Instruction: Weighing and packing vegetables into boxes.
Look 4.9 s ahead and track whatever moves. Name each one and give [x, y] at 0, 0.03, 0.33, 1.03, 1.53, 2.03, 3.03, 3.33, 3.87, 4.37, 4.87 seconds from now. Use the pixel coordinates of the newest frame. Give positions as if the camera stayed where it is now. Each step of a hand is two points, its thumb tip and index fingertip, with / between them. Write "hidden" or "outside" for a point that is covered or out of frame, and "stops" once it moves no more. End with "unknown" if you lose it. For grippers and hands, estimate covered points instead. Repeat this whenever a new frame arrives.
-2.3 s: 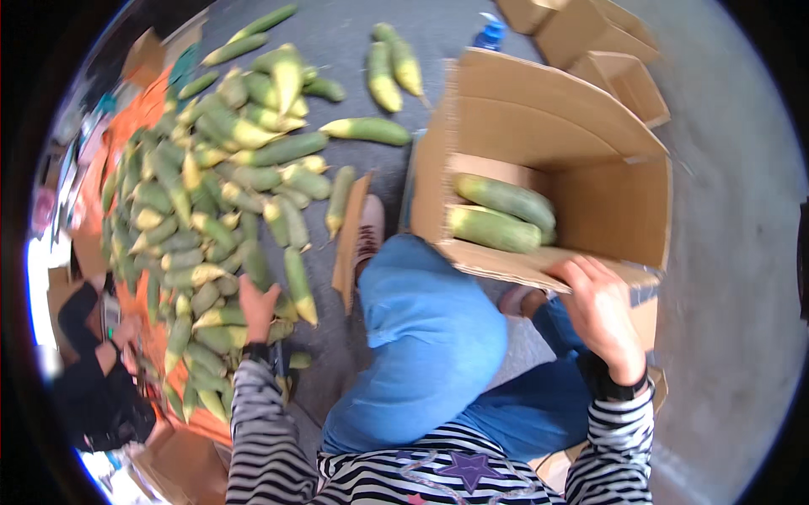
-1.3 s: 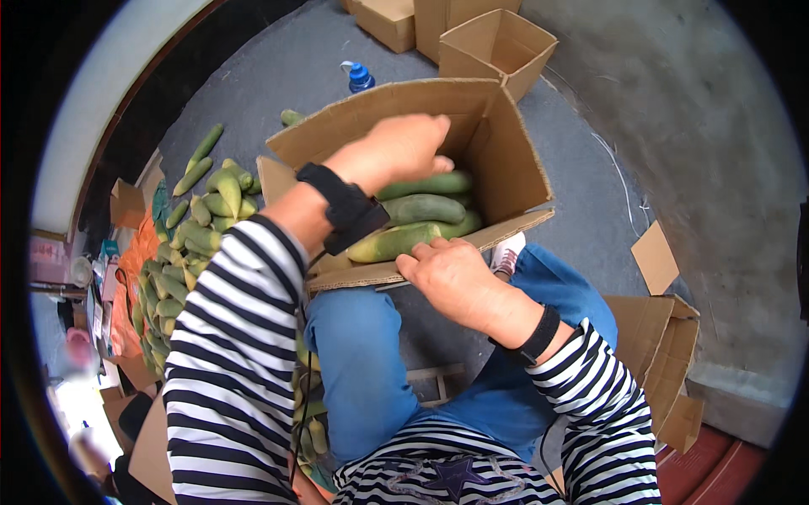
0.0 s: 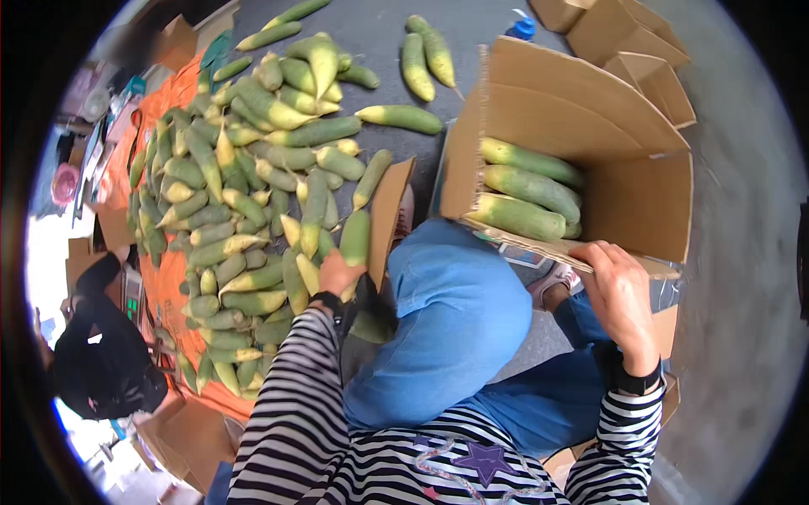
large cardboard box with flaps: [569, 164] [570, 161] [569, 165] [587, 170] [569, 166] [569, 163] [553, 170] [573, 171] stops
plump green radish: [355, 242] [352, 244] [318, 229] [555, 159] stops
long tapered green radish: hidden hidden [338, 305] [338, 305] [338, 305] [341, 301] [251, 142] stops
dusty green radish: [313, 212] [313, 212] [313, 212] [313, 212] [313, 212] [313, 212] [315, 198] [308, 204] [381, 95] [511, 157] [511, 157]
left hand: [364, 266]/[341, 254] [360, 263]/[342, 256] [318, 252]/[319, 239] [582, 138]/[597, 93] [335, 304]/[329, 312] [344, 294]/[334, 288] [317, 220]/[300, 209] [321, 229]/[302, 224] [363, 196]/[350, 120] [453, 74]/[461, 42] [341, 276]/[335, 282]
right hand: [586, 271]/[583, 256] [584, 271]/[582, 256] [568, 286]/[571, 258] [568, 274]/[570, 259] [580, 265]/[579, 251] [584, 266]/[581, 252] [588, 273]/[585, 254] [584, 280]/[579, 259] [571, 283]/[576, 266] [569, 267]/[576, 259] [582, 271]/[580, 252]

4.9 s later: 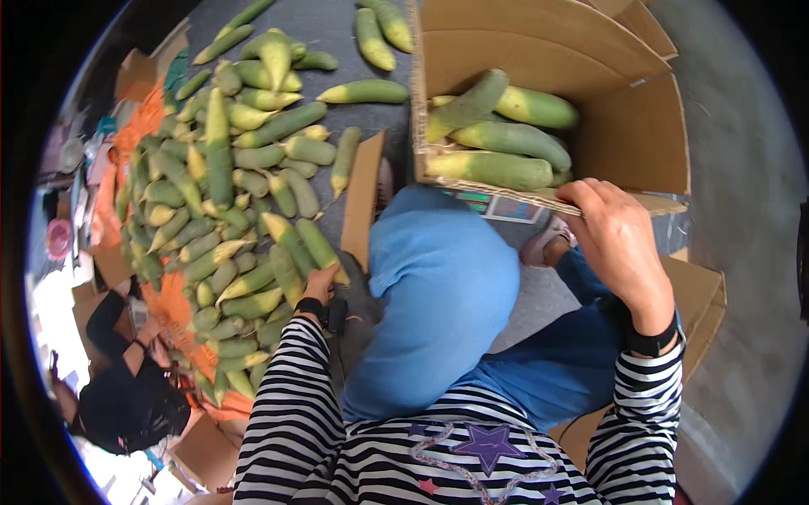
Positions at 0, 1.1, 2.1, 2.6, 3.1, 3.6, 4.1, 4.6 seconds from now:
plain open cardboard box: [698, 303] [698, 303] [698, 303] [698, 303] [698, 303] [698, 303] [676, 320] [704, 208]
bright green radish: [321, 250] [434, 53] [524, 122] stops
left hand: [335, 263]/[331, 271] [439, 151]/[418, 72] [322, 295]/[315, 283] [333, 309]/[321, 304] [337, 284]/[333, 275] [426, 301]/[445, 254] [422, 285]/[437, 244] [427, 292]/[439, 247]
right hand: [574, 219]/[568, 197] [560, 211]/[577, 199] [566, 211]/[588, 200] [578, 217]/[587, 185] [573, 207]/[584, 166] [681, 314]/[726, 283] [664, 334]/[675, 337] [708, 213]/[708, 215]

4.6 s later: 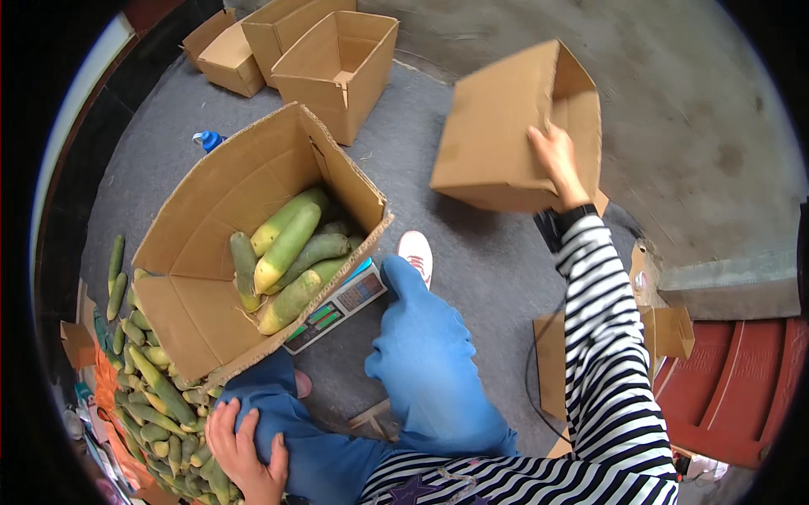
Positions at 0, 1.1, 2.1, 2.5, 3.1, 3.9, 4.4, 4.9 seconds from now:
large cardboard box with flaps: [259, 240] [259, 240] [259, 240] [259, 240] [259, 240] [281, 235] [546, 330] [587, 406]
plain open cardboard box: [518, 129] [408, 84] stops
plain open cardboard box: [556, 366] [597, 357] [491, 111] stops
left hand: [270, 437]/[249, 412] [268, 428]/[246, 405] [274, 437]/[246, 418] [255, 439]/[232, 425] [171, 353]/[167, 364] [171, 305]/[178, 301] [479, 327]/[470, 321] [581, 389]/[559, 388]
right hand: [525, 128]/[532, 127] [596, 361]/[607, 367] [497, 289]/[494, 279] [536, 406]/[530, 397] outside [388, 176]/[396, 173] [612, 352]/[614, 359] [647, 396]/[648, 398]

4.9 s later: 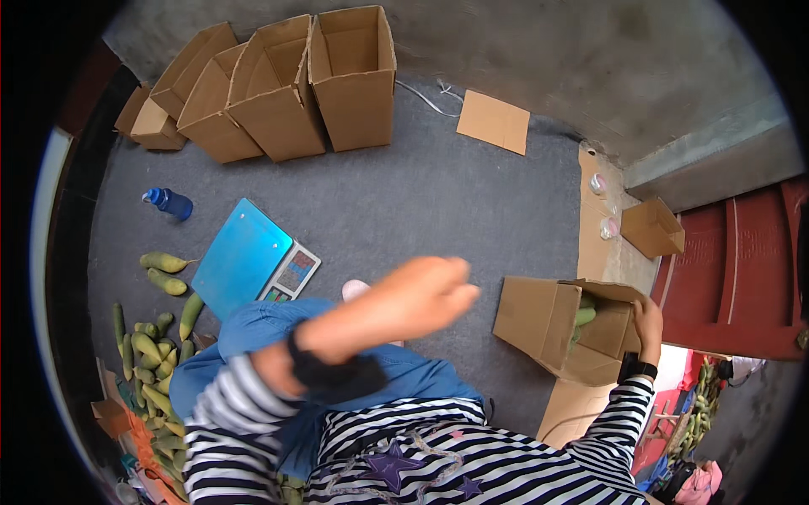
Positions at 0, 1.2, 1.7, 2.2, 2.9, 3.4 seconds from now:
large cardboard box with flaps: [571, 328] [507, 318] stops
plain open cardboard box: [354, 78] [356, 73] [332, 176] [347, 169] [172, 265] [132, 352]
left hand: [469, 295]/[439, 299] [213, 400]/[191, 388] [213, 395]/[191, 383] [213, 394]/[189, 387] [214, 394]/[192, 389] [155, 407]/[114, 403]
right hand: [632, 300]/[636, 302] [386, 89]/[389, 81] [335, 196]/[337, 170] [401, 179]/[396, 170] [204, 264]/[203, 252] [151, 353]/[117, 337]

